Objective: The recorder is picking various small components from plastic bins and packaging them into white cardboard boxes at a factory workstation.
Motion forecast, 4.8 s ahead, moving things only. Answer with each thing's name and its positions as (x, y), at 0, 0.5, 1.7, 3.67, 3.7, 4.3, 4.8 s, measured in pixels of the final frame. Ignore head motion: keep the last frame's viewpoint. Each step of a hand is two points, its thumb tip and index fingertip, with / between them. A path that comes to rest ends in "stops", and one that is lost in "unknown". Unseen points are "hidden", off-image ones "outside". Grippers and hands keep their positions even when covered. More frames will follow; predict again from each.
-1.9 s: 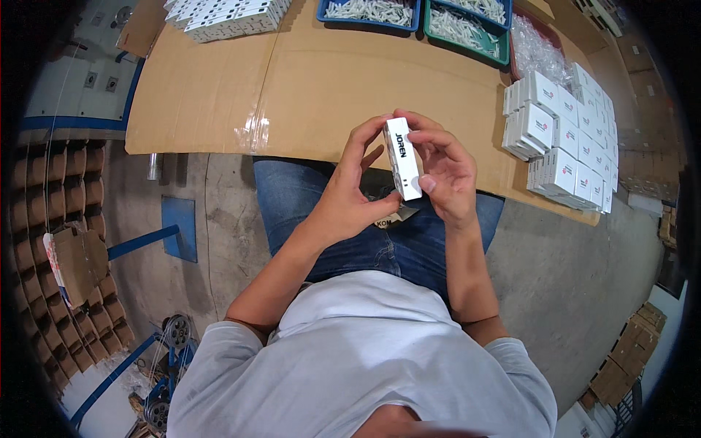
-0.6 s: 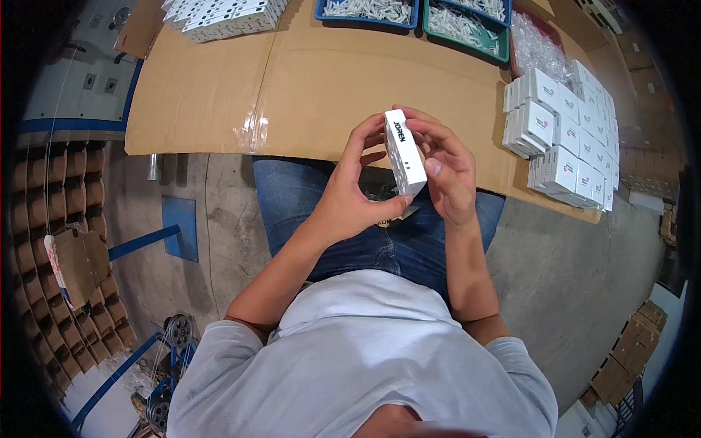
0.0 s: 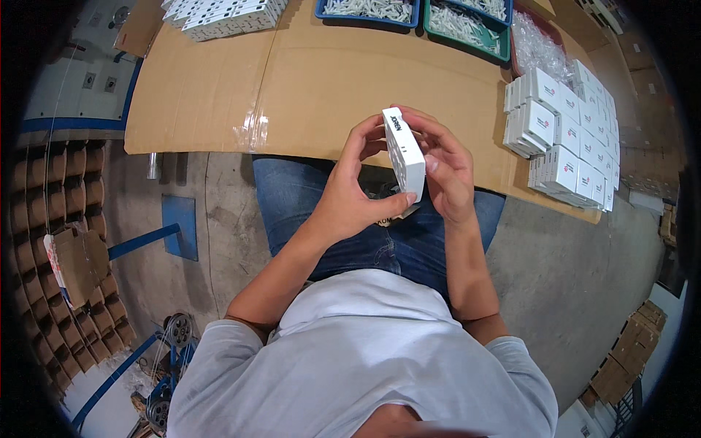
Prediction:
small white JOREN cardboard box: (404, 154) (404, 155) (403, 153) (394, 158) (394, 158) (391, 151) (388, 150)
left hand: (411, 199)/(387, 116) (414, 197)/(387, 119) (405, 170)/(385, 125) (361, 128)/(404, 156) (362, 129)/(404, 155) (371, 134)/(395, 143) (378, 140)/(388, 135)
right hand: (427, 161)/(407, 118) (425, 157)/(406, 117) (413, 149)/(410, 117) (403, 138)/(387, 126) (403, 137)/(388, 126) (393, 165)/(394, 112) (388, 166)/(386, 124)

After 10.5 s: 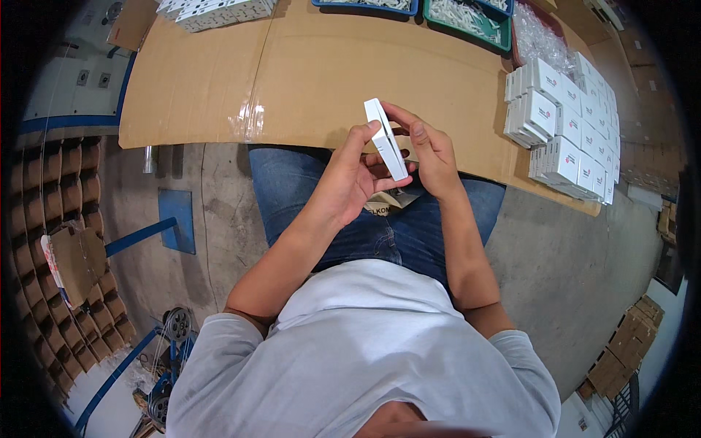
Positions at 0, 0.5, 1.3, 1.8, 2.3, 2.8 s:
small white JOREN cardboard box: (386, 139) (397, 140) (392, 139) (394, 138) (397, 131) (392, 131)
left hand: (372, 120)/(397, 126) (392, 148)/(391, 119) (401, 173)/(374, 100) (399, 172)/(376, 100) (360, 113)/(372, 104) (379, 119)/(393, 119)
right hand: (413, 121)/(386, 106) (421, 119)/(407, 103) (391, 148)/(392, 109) (396, 146)/(395, 107) (396, 147)/(401, 102) (389, 159)/(392, 109)

